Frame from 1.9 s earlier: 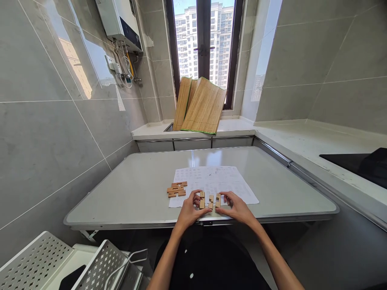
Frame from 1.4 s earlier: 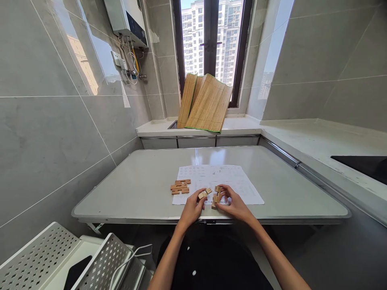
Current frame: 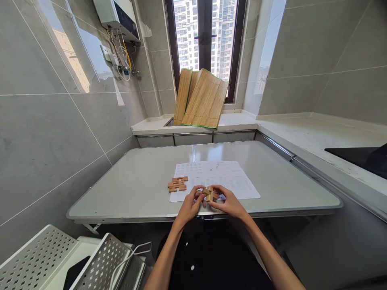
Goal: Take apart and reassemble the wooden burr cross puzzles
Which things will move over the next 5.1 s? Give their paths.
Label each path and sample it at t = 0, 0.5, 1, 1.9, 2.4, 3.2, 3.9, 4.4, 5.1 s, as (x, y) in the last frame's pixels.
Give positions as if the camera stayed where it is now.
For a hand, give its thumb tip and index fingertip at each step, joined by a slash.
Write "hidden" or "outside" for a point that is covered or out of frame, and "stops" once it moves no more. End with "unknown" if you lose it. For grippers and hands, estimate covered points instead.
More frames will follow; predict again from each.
short notched wooden block: (207, 193) (215, 194) (213, 199) (204, 192) (206, 193) (206, 195) (206, 195) (207, 195) (208, 198)
short notched wooden block: hidden hidden hidden (213, 196) (213, 193) (215, 184) (222, 184) (214, 188) (209, 191)
short notched wooden block: (210, 194) (211, 193) (208, 193) (200, 188) (202, 189) (202, 190) (203, 190) (203, 190) (204, 194)
left hand: (205, 195)/(207, 188) (206, 194)/(210, 190) (208, 196)/(207, 192) (199, 187)/(199, 184) (200, 189)/(200, 185) (201, 189)/(201, 186) (202, 189)/(202, 186) (201, 190)/(202, 187) (204, 191)/(205, 189)
right hand: (209, 203)/(210, 189) (209, 202)/(211, 188) (206, 202)/(209, 190) (208, 201)/(209, 190) (213, 196)/(212, 186) (216, 189)/(216, 183) (224, 182)/(218, 189) (215, 191)/(214, 190) (212, 196)/(211, 192)

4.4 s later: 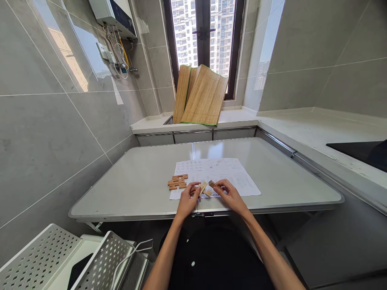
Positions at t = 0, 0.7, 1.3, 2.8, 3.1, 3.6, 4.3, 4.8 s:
short notched wooden block: (214, 185) (209, 188) (209, 190) (206, 189) (206, 188) (208, 190) stops
short notched wooden block: (203, 188) (204, 192) (204, 192) (201, 192) (200, 191) (204, 194) stops
left hand: (201, 187)/(201, 184) (203, 188)/(205, 186) (203, 189)/(204, 187) (214, 200)/(208, 187) (213, 198)/(207, 186) (213, 203)/(211, 186) (212, 203)/(211, 186) (210, 202)/(211, 186)

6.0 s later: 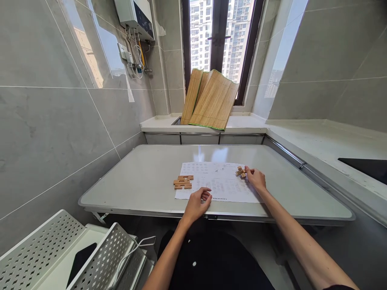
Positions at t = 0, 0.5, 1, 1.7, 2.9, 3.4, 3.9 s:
flat slotted wooden slat: (186, 177) (186, 177) (186, 177) (188, 177) (215, 187) (212, 186) (206, 178)
flat slotted wooden slat: (182, 182) (182, 182) (182, 182) (186, 181) (216, 194) stops
flat slotted wooden slat: (183, 187) (183, 187) (183, 187) (187, 185) (218, 199) stops
left hand: (212, 197)/(213, 192) (212, 196)/(213, 194) (212, 194)/(213, 193) (187, 182)/(186, 176) (210, 186)/(210, 184) (211, 185)/(210, 188) (203, 180)/(206, 181)
right hand: (246, 167)/(247, 174) (235, 185)/(234, 185) (234, 186)/(233, 188) (234, 185)/(233, 187) (220, 199)/(224, 191) (220, 202)/(222, 197) (224, 197)/(224, 197)

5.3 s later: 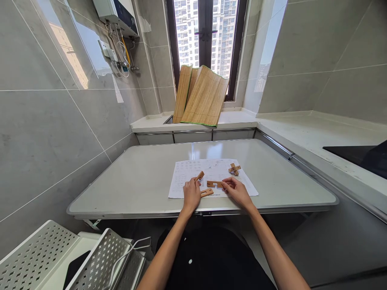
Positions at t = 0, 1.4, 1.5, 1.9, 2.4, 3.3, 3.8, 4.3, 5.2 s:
flat slotted wooden slat: (199, 177) (199, 185) stops
flat slotted wooden slat: (206, 193) hidden hidden (203, 180) stops
left hand: (197, 182)/(201, 181) (215, 192)/(213, 191) (213, 190)/(213, 187) (205, 183)/(205, 177) (204, 181)/(205, 173) (207, 183)/(204, 171) stops

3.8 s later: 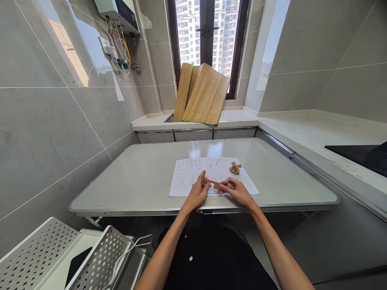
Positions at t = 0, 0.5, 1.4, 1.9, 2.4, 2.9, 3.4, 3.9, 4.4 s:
flat slotted wooden slat: (203, 178) (204, 178) (204, 179) (204, 179) (207, 180) (209, 182) (213, 185) (216, 185) (218, 182)
left hand: (210, 183)/(206, 170) (208, 182)/(206, 171) (209, 183)/(206, 171) (210, 184)/(209, 174) (212, 187)/(207, 171) (218, 195)/(212, 173) (222, 200)/(218, 177) (219, 200)/(218, 176) (214, 190)/(215, 182)

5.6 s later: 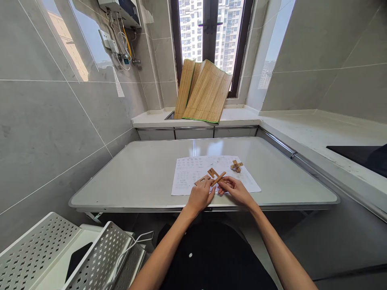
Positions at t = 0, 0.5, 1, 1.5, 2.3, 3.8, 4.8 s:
flat slotted wooden slat: (201, 180) (204, 179) (203, 175) (205, 179) (206, 181) (212, 180) (212, 179)
left hand: (214, 188)/(216, 182) (204, 183)/(200, 181) (202, 179)/(200, 179) (198, 175)/(199, 179) (202, 175)/(203, 175) (205, 176)/(204, 178) (212, 182)/(210, 181)

